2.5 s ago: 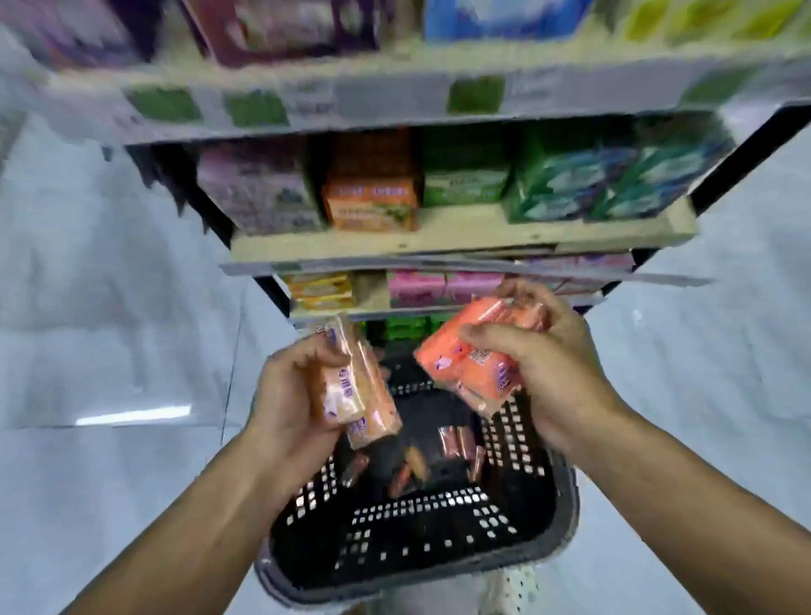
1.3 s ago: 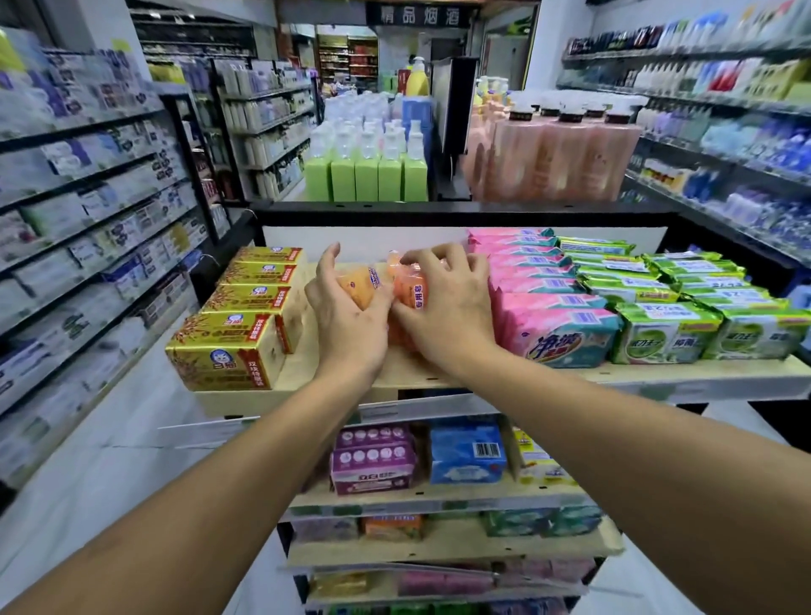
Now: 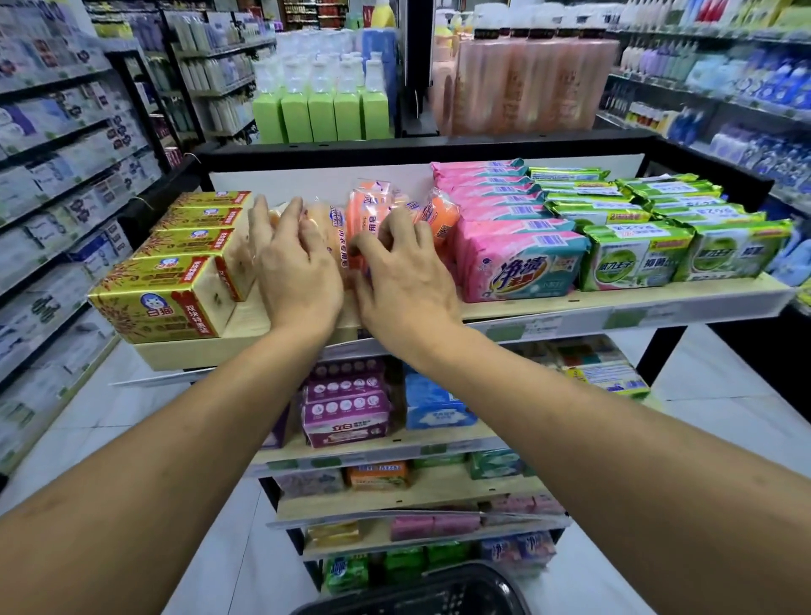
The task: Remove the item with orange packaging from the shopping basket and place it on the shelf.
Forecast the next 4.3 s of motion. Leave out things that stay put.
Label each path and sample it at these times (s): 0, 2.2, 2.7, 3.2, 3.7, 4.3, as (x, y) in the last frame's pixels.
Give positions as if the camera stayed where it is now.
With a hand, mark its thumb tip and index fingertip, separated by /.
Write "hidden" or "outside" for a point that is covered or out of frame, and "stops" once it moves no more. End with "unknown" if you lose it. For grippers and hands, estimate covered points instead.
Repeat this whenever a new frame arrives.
pale orange wrapped soap bars: (326, 236) hidden hidden hidden hidden (332, 255)
bright orange wrapped soap bars: (367, 226) hidden hidden hidden hidden (372, 262)
pair of light and dark orange soaps: hidden outside outside outside outside (334, 470)
pair of bright orange wrapped soaps: hidden outside outside outside outside (490, 451)
left hand: (299, 217)/(295, 197) outside outside outside outside (385, 497)/(366, 480)
right hand: (360, 266)/(361, 237) outside outside outside outside (451, 498)/(452, 388)

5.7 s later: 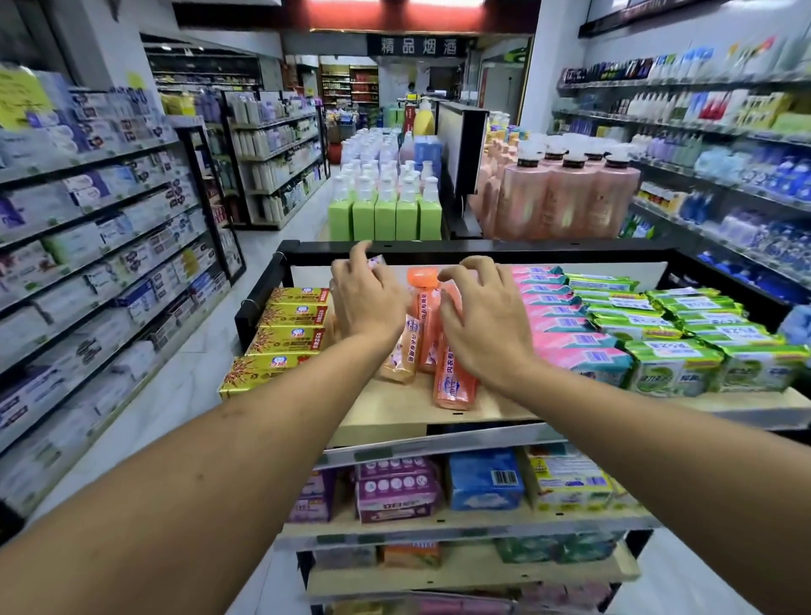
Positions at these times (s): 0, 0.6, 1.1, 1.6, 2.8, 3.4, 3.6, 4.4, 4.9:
yellow-orange wrapped soap bar: outside outside outside outside outside outside outside (456, 345) (413, 351)
pair of light and dark orange soaps: (378, 268) (404, 283) (405, 304) hidden hidden hidden hidden (366, 309) (366, 309)
pair of bright orange wrapped soaps: (437, 294) (459, 288) (466, 295) hidden hidden hidden hidden (468, 291) (468, 291)
left hand: (374, 260)/(365, 243) (408, 268)/(393, 244) (421, 302)/(413, 282) outside outside outside outside (404, 353)/(412, 329) (376, 347)/(390, 313)
right hand: (447, 293)/(444, 279) (426, 331)/(437, 316) (429, 350)/(426, 314) outside outside outside outside (434, 310)/(455, 309) (385, 342)/(413, 316)

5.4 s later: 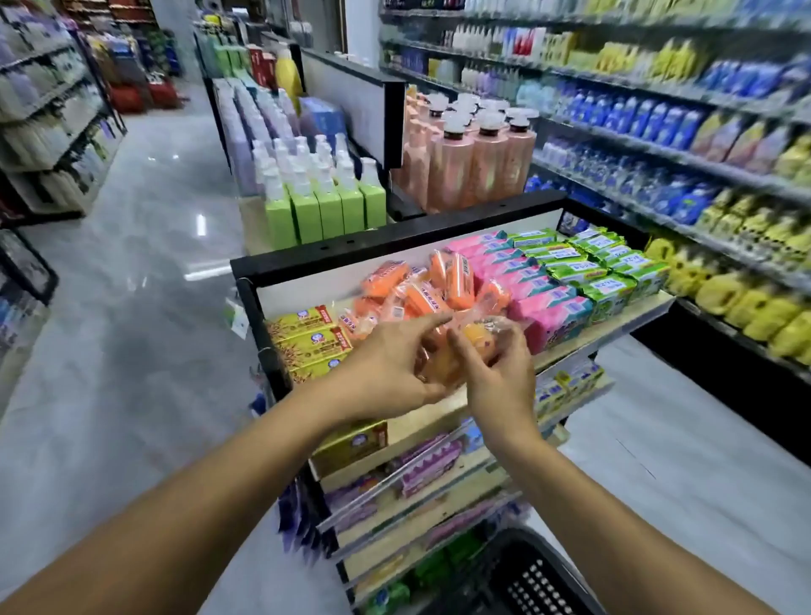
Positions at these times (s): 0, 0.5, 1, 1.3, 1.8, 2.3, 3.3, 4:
yellow-orange wrapped soap bar: (471, 345) (416, 330) (390, 311) (405, 298) (412, 294) (447, 307) (468, 294) (488, 290)
left hand: (451, 392)/(461, 312) (411, 346)/(409, 320) (394, 324)/(383, 309) (399, 311)/(393, 294) (404, 309)/(397, 287) (436, 334)/(423, 282) (409, 308)/(394, 278) (414, 290)/(413, 288)
right hand: (451, 329)/(471, 322) (446, 293)/(421, 311) (421, 270)/(400, 294) (425, 263)/(406, 283) (420, 268)/(404, 284) (424, 287)/(422, 285) (450, 338)/(465, 301) (467, 312)/(464, 270)

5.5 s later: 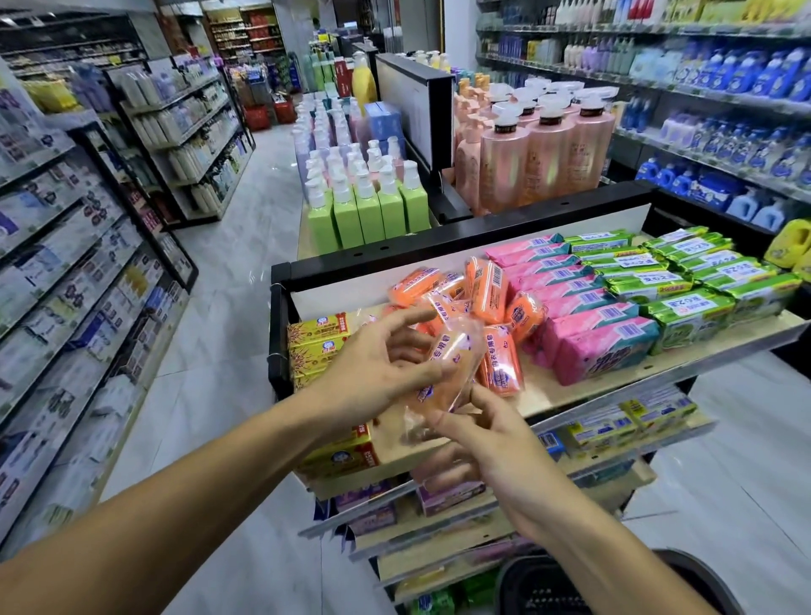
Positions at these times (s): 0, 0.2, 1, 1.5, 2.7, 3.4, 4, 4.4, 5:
yellow-orange wrapped soap bar: (447, 372) (449, 366) (420, 368) (449, 406) (452, 423) (450, 425) (447, 425) (447, 426) (449, 411)
pale orange wrapped soap bars: (457, 375) (457, 375) (457, 375) (457, 375) (457, 375) (457, 375) (457, 375) (450, 369) (464, 346)
bright orange wrapped soap bars: (501, 359) (501, 359) (501, 359) (501, 359) (498, 344) (524, 380) (515, 392) (515, 395) (515, 401)
left hand: (451, 366)/(438, 309) (446, 397)/(450, 338) (413, 385)/(430, 337) (443, 421)/(448, 381) (446, 435)/(439, 397) (449, 441)/(437, 402) (447, 440)/(436, 404) (447, 443)/(437, 407) (450, 427)/(432, 407)
right hand: (423, 413)/(420, 398) (422, 409)/(421, 391) (448, 411)/(458, 358) (461, 389)/(463, 385) (481, 361)/(517, 319) (512, 361)/(547, 367) (526, 373)/(525, 369) (429, 374)/(483, 372) (456, 338)/(482, 348)

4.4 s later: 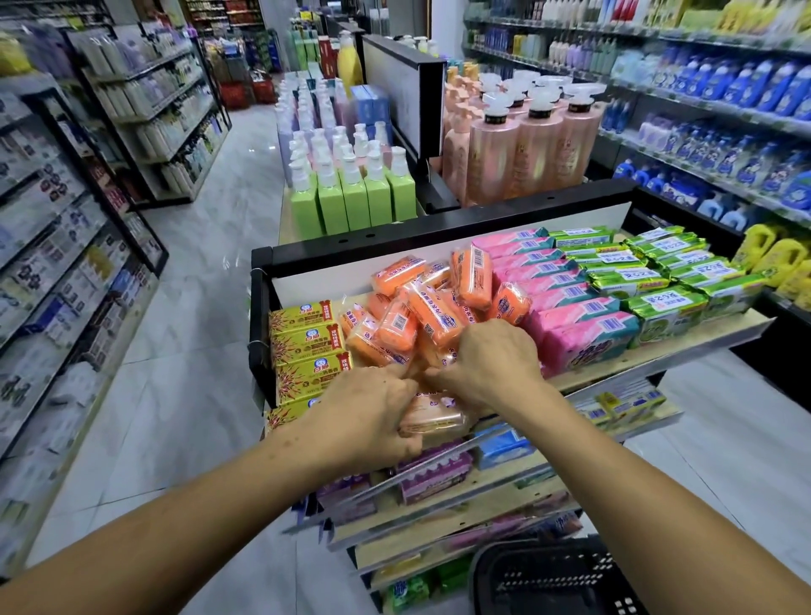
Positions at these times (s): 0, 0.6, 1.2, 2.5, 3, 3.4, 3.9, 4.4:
pale orange wrapped soap bars: (437, 359) (453, 337) (464, 350) (449, 354) (446, 356) (450, 357) (449, 358) (439, 365)
orange wrapped soap bar: (432, 312) (432, 312) (439, 314) (416, 273) (422, 281) (423, 289) (411, 296) (402, 304)
left hand: (432, 433)/(423, 396) (435, 417)/(417, 397) (431, 321)/(427, 306) (440, 298)/(419, 234) (453, 304)/(423, 241) (450, 314)/(424, 253) (430, 324)/(412, 255) (428, 330)/(406, 265)
right hand: (415, 364)/(468, 362) (443, 328)/(468, 338) (471, 363)/(466, 322) (447, 368)/(442, 329) (445, 368)/(447, 328) (445, 368)/(448, 332) (452, 361)/(453, 329) (416, 391)/(426, 339)

